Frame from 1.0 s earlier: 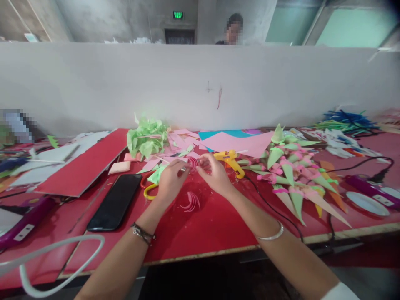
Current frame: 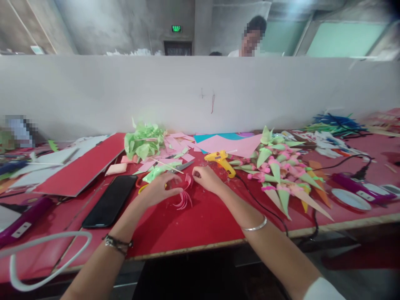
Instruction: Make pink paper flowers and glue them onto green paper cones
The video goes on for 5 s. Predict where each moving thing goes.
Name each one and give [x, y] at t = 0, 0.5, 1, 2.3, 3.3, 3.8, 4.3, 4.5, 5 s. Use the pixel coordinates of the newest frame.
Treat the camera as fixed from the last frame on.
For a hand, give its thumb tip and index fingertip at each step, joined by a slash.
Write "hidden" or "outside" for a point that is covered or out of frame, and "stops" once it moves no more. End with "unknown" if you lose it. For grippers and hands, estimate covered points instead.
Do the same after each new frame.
yellow hot glue gun: [221, 160] [221, 160] [221, 160] [221, 160] [213, 156] [209, 161] stops
curled pink paper petal cluster: [182, 200] [181, 201] [182, 191] [177, 172] [177, 168] [177, 171] stops
curled pink paper petal cluster: [188, 179] [190, 180] [190, 184] [197, 185] stops
left hand: [181, 187]/[181, 183] [182, 187]/[180, 190] [181, 190]/[185, 195] [171, 177]/[170, 180] [168, 171]/[171, 171] [169, 173]/[173, 173] stops
right hand: [195, 177]/[193, 179] [196, 180]/[193, 181] [197, 182]/[193, 183] [204, 177]/[204, 180] [207, 169]/[212, 164] [208, 174]/[209, 171] stops

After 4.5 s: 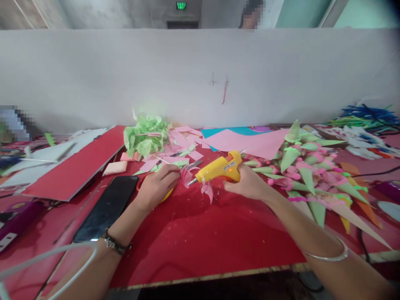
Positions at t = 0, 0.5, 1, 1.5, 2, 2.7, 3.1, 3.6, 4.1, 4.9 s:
yellow hot glue gun: [222, 167] [222, 167] [223, 164] [224, 162] [229, 157] [238, 161] stops
curled pink paper petal cluster: [186, 177] [186, 177] [185, 176] [185, 176] [185, 175] [185, 169] [189, 176] [191, 186] [193, 190] [196, 190]
left hand: [176, 178]/[179, 179] [176, 177]/[178, 178] [176, 178]/[178, 178] [176, 178]/[177, 179] [175, 177]/[178, 178] [176, 176]/[178, 178] [178, 182]/[181, 183] [181, 192]/[183, 193] [186, 194]/[185, 196] [188, 195]/[186, 197]
right hand: [224, 183]/[222, 177] [225, 181]/[223, 175] [227, 180]/[225, 175] [228, 178]/[227, 174] [229, 169]/[232, 167] [246, 177]/[261, 182] [216, 183]/[212, 179] [209, 186]/[210, 189] [212, 185]/[211, 186] [209, 188]/[210, 189]

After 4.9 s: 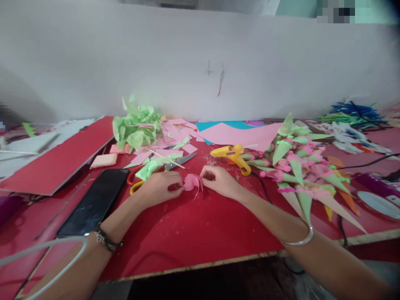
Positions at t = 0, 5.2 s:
curled pink paper petal cluster: [189, 182] [193, 189]
left hand: [181, 188]/[179, 190] [207, 230]/[213, 232]

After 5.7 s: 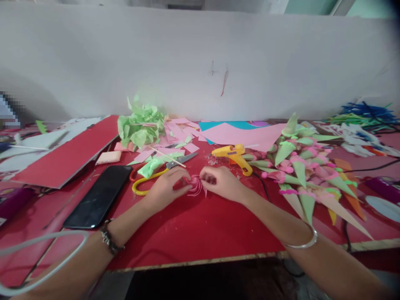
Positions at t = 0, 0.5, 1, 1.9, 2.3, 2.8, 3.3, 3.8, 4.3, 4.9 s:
curled pink paper petal cluster: [201, 183] [199, 188] [198, 191] stops
left hand: [192, 185]/[190, 183] [190, 188]/[188, 192] [188, 187]/[186, 193] [189, 187]/[185, 193] [189, 186]/[184, 192] [188, 185]/[187, 183] [189, 186]/[188, 187] [189, 185]/[188, 184] [189, 186]/[189, 186] [189, 187]/[189, 188]
right hand: [202, 183]/[202, 184] [198, 184]/[198, 186] [198, 185]/[198, 188] [198, 185]/[198, 190] [199, 185]/[199, 190] [197, 184]/[196, 185] [197, 185]/[197, 189] [197, 183]/[196, 185] [197, 183]/[194, 187] [198, 185]/[198, 189]

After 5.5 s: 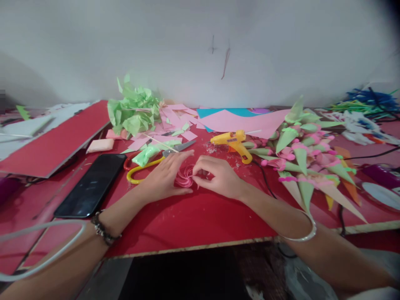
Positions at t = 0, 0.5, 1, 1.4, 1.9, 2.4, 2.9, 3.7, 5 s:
left hand: [191, 189]/[194, 155] [190, 190]/[195, 161] [190, 185]/[193, 162] [190, 186]/[196, 165] [188, 185]/[196, 165] [189, 187]/[195, 163] [191, 187]/[196, 160] [187, 171]/[184, 170] [189, 173]/[187, 173]
right hand: [195, 176]/[197, 179] [193, 180]/[192, 182] [192, 179]/[192, 177] [193, 180]/[192, 179] [192, 181]/[190, 180] [190, 186]/[191, 180] [191, 182]/[186, 180] [197, 168]/[196, 170] [195, 171]/[193, 173]

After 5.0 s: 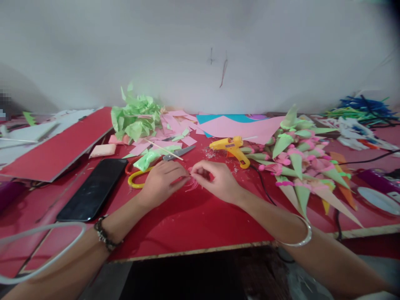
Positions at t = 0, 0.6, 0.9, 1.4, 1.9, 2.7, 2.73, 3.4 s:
right hand: [194, 176]/[193, 177] [195, 173]/[197, 174] [196, 170]/[198, 173] [197, 170]/[195, 172] [198, 169]/[198, 170] [193, 174]/[193, 175] [193, 174]/[193, 175] [198, 167]/[198, 171]

